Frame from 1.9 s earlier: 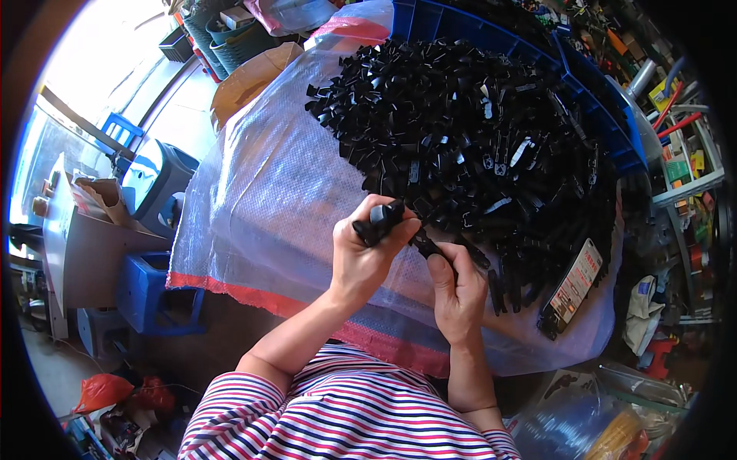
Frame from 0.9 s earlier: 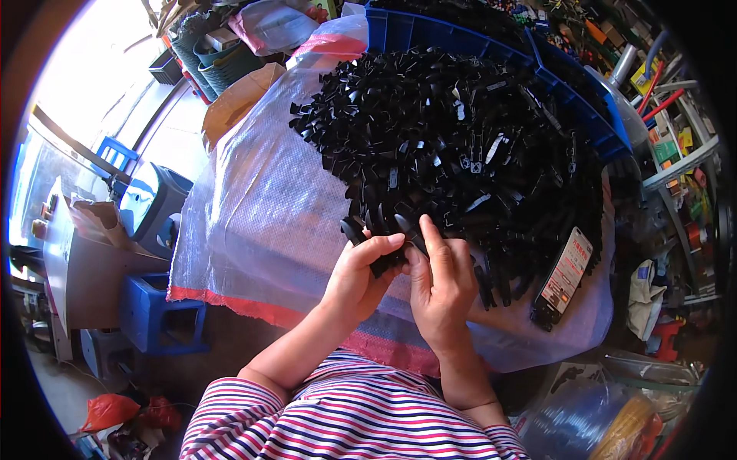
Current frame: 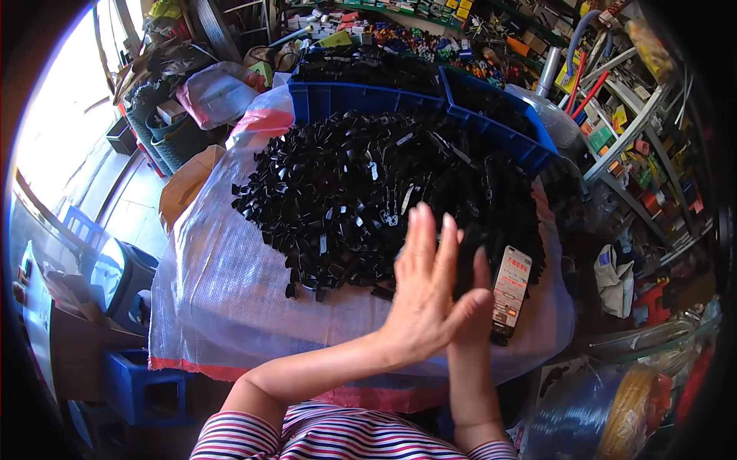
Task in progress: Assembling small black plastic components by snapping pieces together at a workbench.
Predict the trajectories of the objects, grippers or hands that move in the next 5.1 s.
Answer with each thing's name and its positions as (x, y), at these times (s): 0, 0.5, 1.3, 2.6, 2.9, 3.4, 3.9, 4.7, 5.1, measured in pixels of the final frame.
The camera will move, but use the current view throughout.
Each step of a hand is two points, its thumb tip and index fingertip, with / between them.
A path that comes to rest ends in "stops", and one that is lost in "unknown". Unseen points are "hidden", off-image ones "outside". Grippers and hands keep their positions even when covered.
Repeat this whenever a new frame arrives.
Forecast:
bunch of black plastic clips: hidden hidden (383, 295) (350, 309) (366, 317) (267, 304) (270, 297) (269, 297) (310, 293)
long black plastic piece: hidden hidden hidden (410, 319) (410, 319) (410, 319) (404, 313) (366, 322) (357, 307)
left hand: (468, 290)/(436, 223) (259, 277)/(255, 262) (280, 262)/(286, 253) (338, 295)/(337, 296) (353, 308)/(369, 308) (254, 278)/(270, 275) (283, 297)/(286, 281) (293, 296)/(296, 279) (328, 289)/(332, 298)
right hand: (484, 246)/(458, 229) (507, 90)/(505, 93) (383, 307)/(382, 285) (351, 313)/(358, 311) (391, 328)/(397, 306) (524, 283)/(523, 277) (412, 324)/(416, 309) (360, 334)/(366, 319) (343, 320)/(353, 296)

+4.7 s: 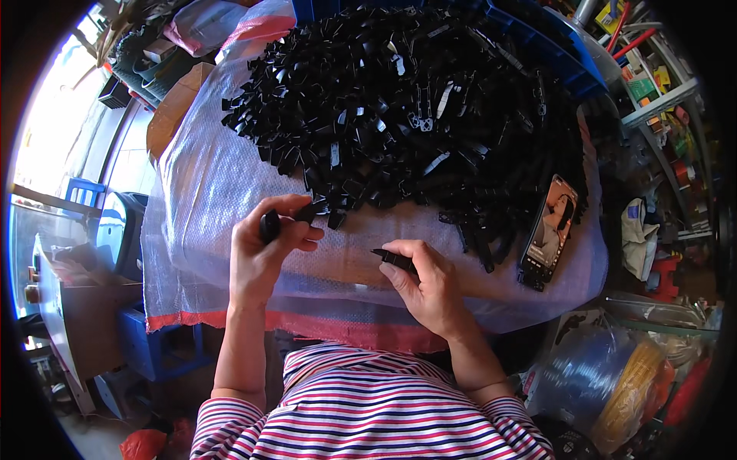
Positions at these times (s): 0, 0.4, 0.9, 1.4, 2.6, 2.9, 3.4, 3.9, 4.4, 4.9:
bunch of black plastic clips: (269, 227) (321, 219) (337, 220) (330, 228) (325, 222) (310, 243) (255, 216) (293, 222) (311, 225) (310, 220)
long black plastic piece: (395, 260) (385, 244) (389, 233) (390, 248) (360, 246) (340, 244) (245, 213) hidden hidden hidden
long black plastic piece: hidden hidden hidden hidden hidden hidden hidden (436, 218) (361, 252) (392, 243)
left hand: (300, 223)/(304, 201) (344, 213)/(350, 224) (360, 217)/(369, 215) (356, 227)/(366, 221) (356, 212)/(356, 227) (338, 224)/(341, 225) (293, 217)/(289, 199) (297, 218)/(303, 204) (337, 224)/(340, 209) (341, 211)/(345, 205)
right hand: (384, 268)/(392, 249) (363, 254)/(377, 222) (380, 236)/(391, 216) (368, 245)/(381, 234) (392, 247)/(392, 240) (347, 248)/(359, 236) (428, 202)/(422, 180) (412, 218)/(433, 192) (362, 266)/(358, 242) (393, 254)/(396, 237)

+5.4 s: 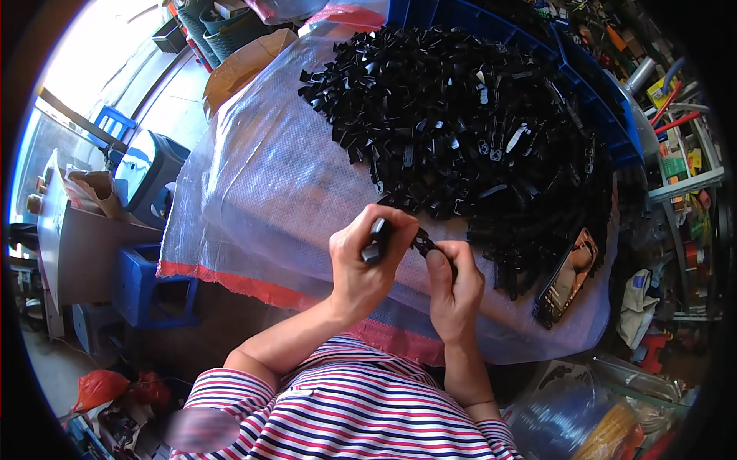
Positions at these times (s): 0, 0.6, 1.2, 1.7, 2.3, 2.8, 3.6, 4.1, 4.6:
bunch of black plastic clips: (375, 240) (321, 189) (377, 221) (376, 217) (376, 216) (374, 225) (389, 234) (466, 243) (627, 122)
long black plastic piece: hidden (473, 234) (441, 244) (428, 256) (428, 254) (425, 253) hidden hidden hidden
left hand: (410, 226)/(408, 220) (354, 197)/(352, 180) (401, 231)/(397, 216) (408, 229)/(406, 221) (409, 226)/(405, 218) (411, 236)/(403, 225) (379, 221)/(413, 214) (448, 255)/(447, 208) (406, 245)/(416, 232)
right hand: (430, 251)/(432, 251) (483, 247)/(481, 223) (437, 255)/(453, 236) (419, 267)/(429, 245) (432, 266)/(434, 252) (432, 263)/(432, 256) (374, 259)/(410, 212) (468, 268)/(466, 230) (630, 108)/(623, 113)

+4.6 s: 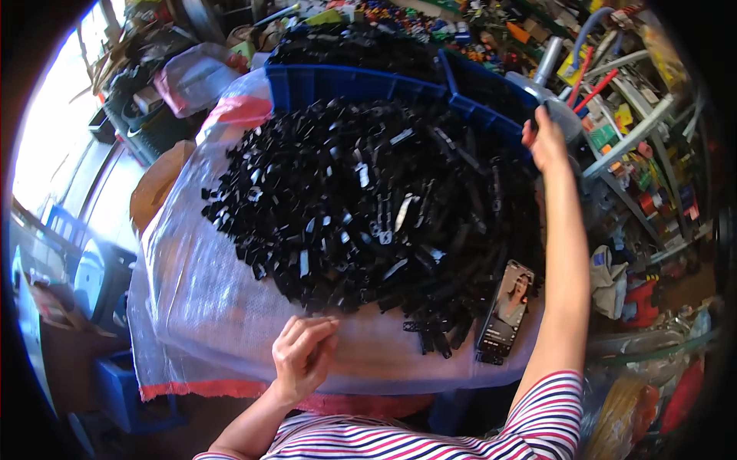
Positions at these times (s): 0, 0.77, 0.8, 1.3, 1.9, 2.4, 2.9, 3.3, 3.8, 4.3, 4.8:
bunch of black plastic clips: hidden (412, 311) (414, 311) (371, 354) (361, 347) (370, 330) (358, 328) (340, 332) (258, 264) (272, 310) (305, 334)
long black plastic piece: hidden hidden hidden hidden hidden hidden hidden hidden (408, 323) (362, 342) (350, 336)
small black plastic cap: (306, 312) (304, 309) (305, 309) (347, 351) (339, 333) (337, 317) (342, 322) hidden hidden hidden hidden
left hand: (326, 336)/(330, 324) (307, 309)/(301, 301) (307, 310)/(302, 302) (344, 340)/(335, 326) (327, 314)/(337, 318) (327, 295)/(338, 306) (338, 310)/(339, 313) (323, 321)/(346, 315) (264, 261)/(249, 256) (302, 301)/(310, 298) (337, 326)/(338, 322)
right hand: (535, 105)/(529, 113) (420, 323)/(420, 303) (420, 321)/(421, 303) (348, 365)/(359, 330) (347, 353)/(352, 327) (374, 337)/(374, 323) (363, 338)/(364, 329) (377, 344)/(393, 328) (415, 335)/(419, 319) (363, 353)/(363, 331) (355, 340)/(356, 341)

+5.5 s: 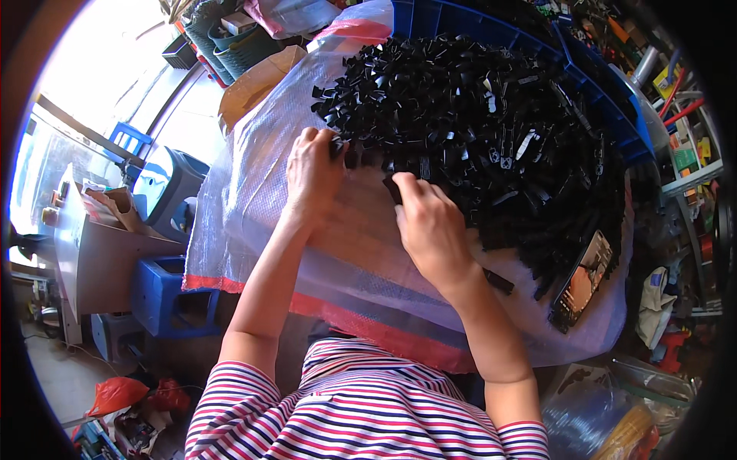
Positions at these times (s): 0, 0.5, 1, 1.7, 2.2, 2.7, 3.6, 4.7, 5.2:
bunch of black plastic clips: (336, 148) (377, 226) (384, 228) (398, 237) (360, 217) (354, 168) (380, 196) (407, 229) (386, 210)
long black plastic piece: (394, 190) (467, 243) (443, 262) (452, 258) hidden hidden hidden hidden hidden
long black plastic piece: (497, 281) (497, 281) (497, 281) (491, 276) (486, 272) (484, 272) (431, 267) (458, 287) (465, 260)
small black plastic cap: hidden (427, 273) (427, 273) (427, 273) (427, 273) (427, 273) (422, 265) (441, 263) (424, 236)
left hand: (343, 147)/(335, 138) (400, 215)/(400, 209) (411, 225)/(414, 221) (428, 237)/(427, 234) (379, 225)/(381, 205) (348, 169)/(353, 154) (374, 200)/(377, 178) (430, 242)/(432, 235) (419, 225)/(415, 209)
right hand: (407, 202)/(404, 176) (439, 250)/(468, 225) (429, 260)/(446, 248) (454, 260)/(454, 254) (470, 280)/(484, 263) (485, 285)/(474, 262) (427, 274)/(431, 251) (427, 271)/(450, 255) (434, 269)/(449, 242)

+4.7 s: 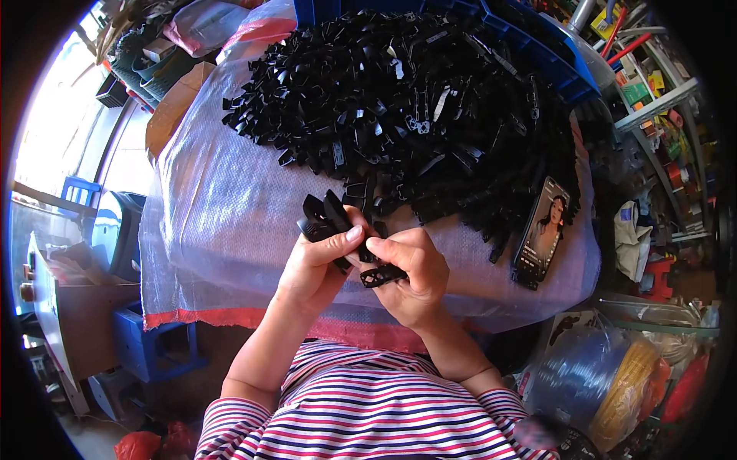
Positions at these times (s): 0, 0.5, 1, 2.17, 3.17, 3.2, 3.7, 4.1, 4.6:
bunch of black plastic clips: (326, 223) (302, 209) (305, 214) (346, 236) (494, 189) (520, 170) hidden hidden hidden
long black plastic piece: (382, 275) (385, 244) (377, 237) (360, 221) hidden hidden hidden hidden hidden
small black plastic cap: (366, 251) (346, 225) (352, 226) hidden hidden hidden hidden hidden hidden
small black plastic cap: hidden hidden hidden hidden (330, 212) (330, 212) (330, 212) (330, 212) (308, 207)
left hand: (352, 231)/(356, 222) (340, 216)/(332, 200) (347, 213)/(339, 201) (346, 227)/(365, 220) (419, 267)/(424, 203) (413, 266)/(417, 205) (301, 242)/(309, 221) (329, 217)/(328, 194) (302, 207)/(307, 197)
right hand: (358, 261)/(372, 241) (363, 257)/(372, 226) (391, 250)/(392, 236) (360, 259)/(375, 212) (517, 208)/(490, 169) (535, 180)/(511, 149) (592, 58)/(585, 56) (482, 237)/(474, 217) (432, 237)/(431, 219)

